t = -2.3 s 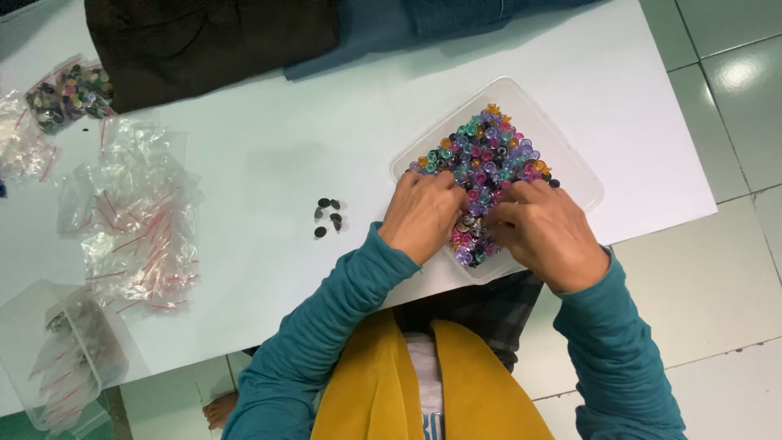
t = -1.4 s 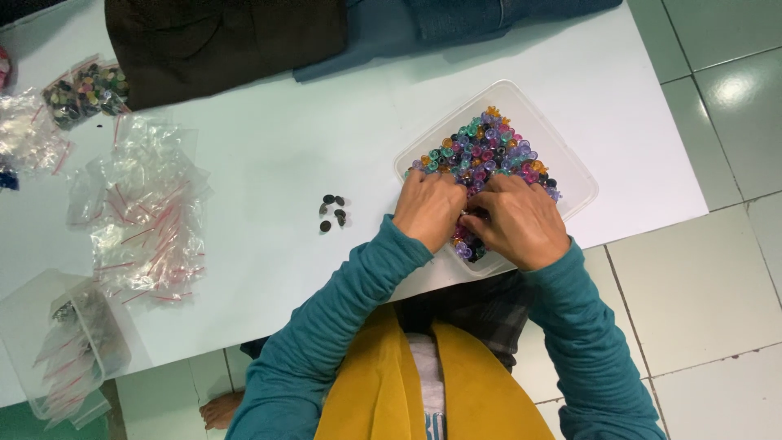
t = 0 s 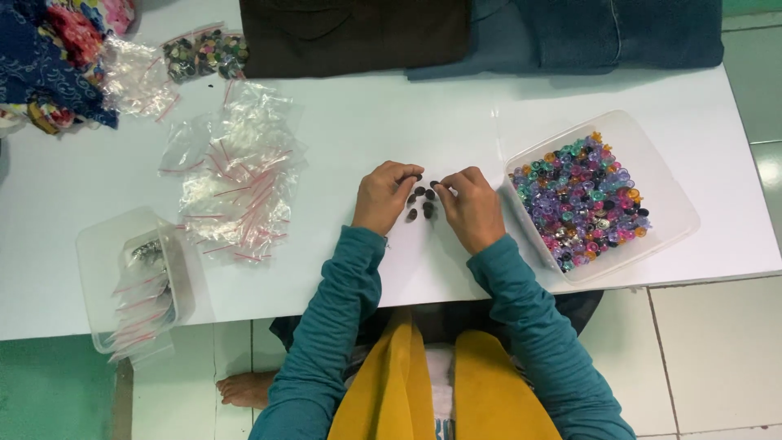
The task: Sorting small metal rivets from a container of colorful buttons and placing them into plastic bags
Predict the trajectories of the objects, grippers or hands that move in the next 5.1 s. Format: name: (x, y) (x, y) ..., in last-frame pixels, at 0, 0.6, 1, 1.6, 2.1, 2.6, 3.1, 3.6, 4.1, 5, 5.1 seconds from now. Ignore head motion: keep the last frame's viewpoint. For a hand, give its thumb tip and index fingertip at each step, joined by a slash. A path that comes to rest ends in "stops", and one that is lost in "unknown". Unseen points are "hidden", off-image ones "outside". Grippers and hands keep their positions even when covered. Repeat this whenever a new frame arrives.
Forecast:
small clear zip bag with red seal: hidden hidden hidden hidden hidden hidden hidden hidden (239, 250) (352, 276) (361, 275)
dark metal rivet: hidden hidden hidden hidden (438, 215) (400, 221) stops
dark metal rivet: hidden hidden hidden hidden (475, 218) (418, 219) (410, 227) stops
left hand: (413, 180)/(422, 171) (460, 178)/(472, 168) (546, 216)/(544, 220) (547, 210)/(544, 212) (436, 225)/(431, 220) (399, 235)/(393, 225) (270, 270)/(261, 264) (228, 279)/(208, 267) (238, 265)/(218, 243) (369, 279)/(361, 289) (376, 279)/(366, 289)
right hand: (440, 188)/(445, 187) (464, 216)/(459, 207) (568, 230)/(567, 224) (563, 227)/(571, 227) (483, 221)/(482, 218) (424, 221)/(423, 221) (284, 246)/(280, 242) (245, 241)/(247, 240) (244, 240)/(245, 241) (379, 291)/(378, 275) (384, 288)/(385, 272)

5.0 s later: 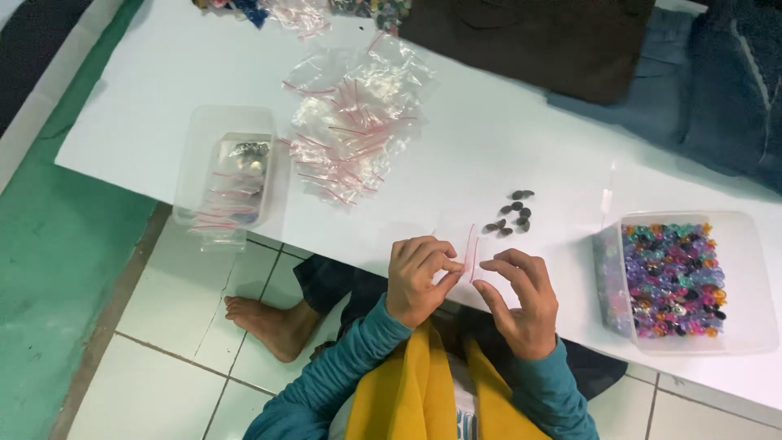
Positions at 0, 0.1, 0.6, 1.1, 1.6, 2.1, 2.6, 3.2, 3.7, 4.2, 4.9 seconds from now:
small clear zip bag with red seal: (455, 254) (460, 256) (470, 246) (483, 265) (475, 262) stops
small clear zip bag with red seal: (452, 252) (457, 254) (404, 230) (398, 187) stops
dark metal rivet: (501, 224) (501, 224) (501, 224) (501, 224) (501, 224) (501, 224) (501, 224) (513, 237) hidden hidden hidden
left hand: (463, 264)/(457, 269) (468, 266)/(459, 271) (421, 229)/(413, 233) (490, 300)/(509, 241) (498, 292)/(496, 243) stops
right hand: (479, 278)/(486, 263) (482, 277)/(490, 263) (500, 269)/(510, 258) (497, 280)/(514, 262) (537, 239)/(541, 230) (530, 237)/(531, 231) (528, 236)/(525, 230) (513, 240)/(516, 232) (524, 242)/(521, 232) (529, 219)/(527, 213) (523, 239)/(519, 231)

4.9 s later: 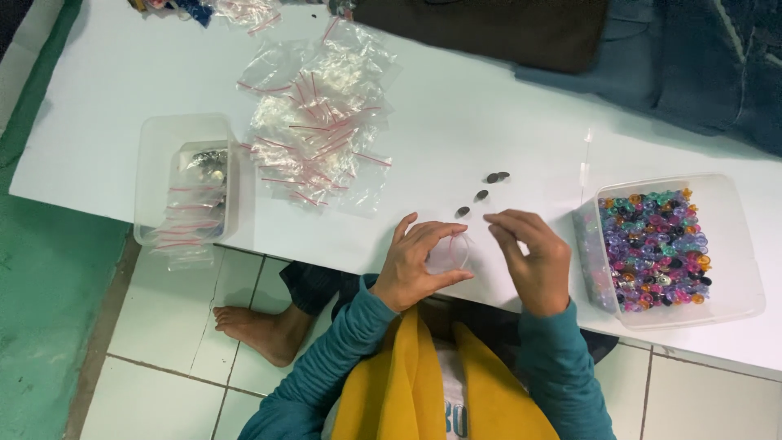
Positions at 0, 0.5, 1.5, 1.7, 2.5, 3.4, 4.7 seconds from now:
small clear zip bag with red seal: (446, 252) (437, 247) (437, 247) (437, 247) (469, 176) (488, 153) (495, 166)
dark metal rivet: (492, 177) (492, 177) (491, 178) (483, 193) hidden hidden hidden
left hand: (472, 276)/(465, 226) (464, 272)/(455, 224) (464, 270)/(455, 225) (464, 270)/(455, 223) (490, 198)/(462, 163) (500, 165)/(501, 138) (509, 164)/(512, 145)
right hand: (494, 225)/(489, 217) (462, 218)/(463, 214) (492, 178)/(492, 172) (487, 192)/(484, 190) (501, 180)/(503, 160) (499, 157)/(500, 151) (517, 152)/(518, 148)

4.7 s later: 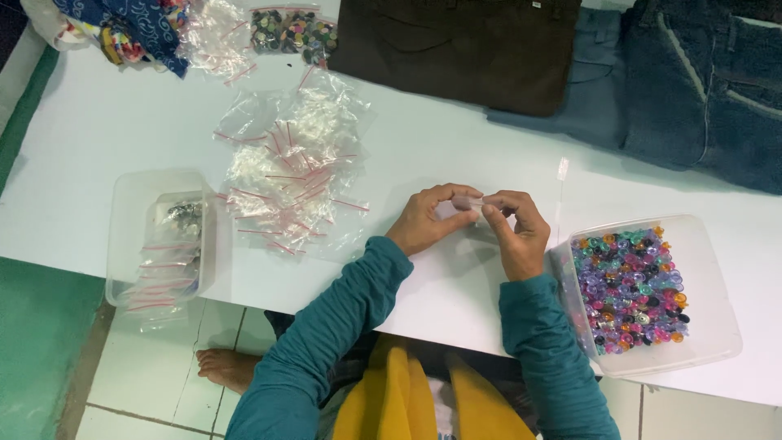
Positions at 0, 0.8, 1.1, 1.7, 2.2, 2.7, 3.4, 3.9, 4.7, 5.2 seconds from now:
small clear zip bag with red seal: (470, 208) (467, 211) (445, 220) (276, 227) (237, 221) (177, 228) stops
left hand: (478, 217)/(480, 199) (462, 204)/(462, 197) (427, 219)/(425, 200) (165, 278)/(158, 252) (169, 271)/(167, 256) (345, 279)/(353, 267) (610, 352)/(580, 345) (607, 273)/(610, 271) (601, 294)/(607, 296) (588, 315)/(591, 301)
right hand: (485, 204)/(487, 200) (453, 221)/(457, 215) (428, 237)/(433, 233) (220, 248)/(217, 239) (191, 245)/(179, 231) (437, 328)/(430, 312) (627, 355)/(602, 344) (674, 314)/(653, 297) (632, 322)/(612, 307) (645, 315)/(634, 298)

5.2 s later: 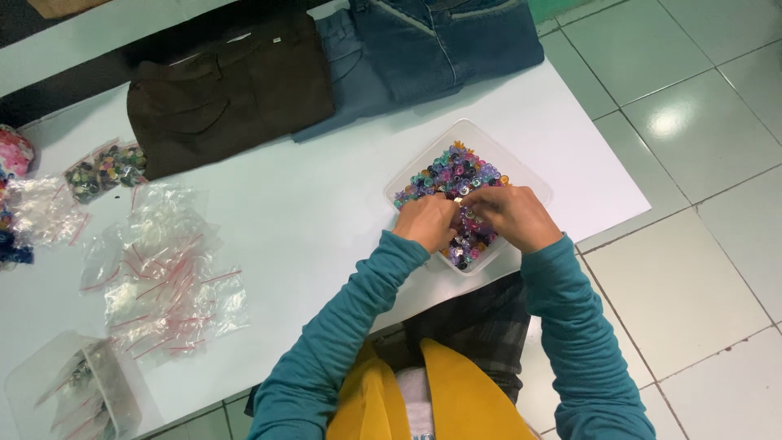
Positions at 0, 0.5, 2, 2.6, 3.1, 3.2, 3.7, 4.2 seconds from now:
silver metal rivet: hidden hidden (428, 195) (336, 242) stops
silver metal rivet: hidden hidden (448, 202) (344, 237) (353, 235) stops
left hand: (453, 233)/(450, 222) (452, 207)/(456, 202) (434, 207)/(429, 181) (340, 243)/(338, 226) (409, 210)/(415, 207) (415, 207)/(418, 209) (407, 210)/(412, 213) (425, 211)/(424, 207)
right hand: (473, 208)/(461, 200) (481, 193)/(472, 183) (452, 205)/(444, 189) (359, 238)/(348, 236) (469, 224)/(467, 216) (477, 222)/(476, 218) (487, 225)/(483, 223) (474, 202)/(464, 188)

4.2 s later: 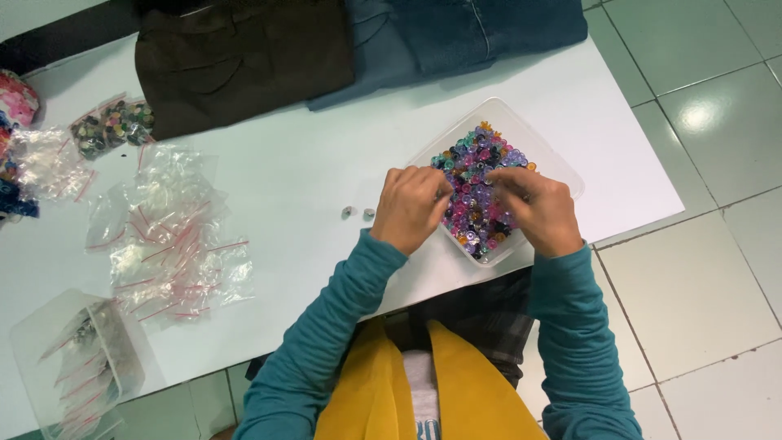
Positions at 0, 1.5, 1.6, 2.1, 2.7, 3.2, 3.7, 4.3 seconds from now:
left hand: (445, 196)/(446, 193) (418, 213)/(423, 204) (430, 206)/(436, 199) (424, 188)/(430, 194) (462, 194)/(452, 193) (470, 206)/(471, 199) (477, 210)/(482, 188) (383, 215)/(388, 198)
right hand: (499, 191)/(490, 175) (477, 230)/(480, 226) (479, 231)/(483, 231) (480, 228)/(481, 225) (486, 193)/(480, 187) (486, 201)/(478, 192) (491, 200)/(482, 191) (467, 216)/(462, 207)

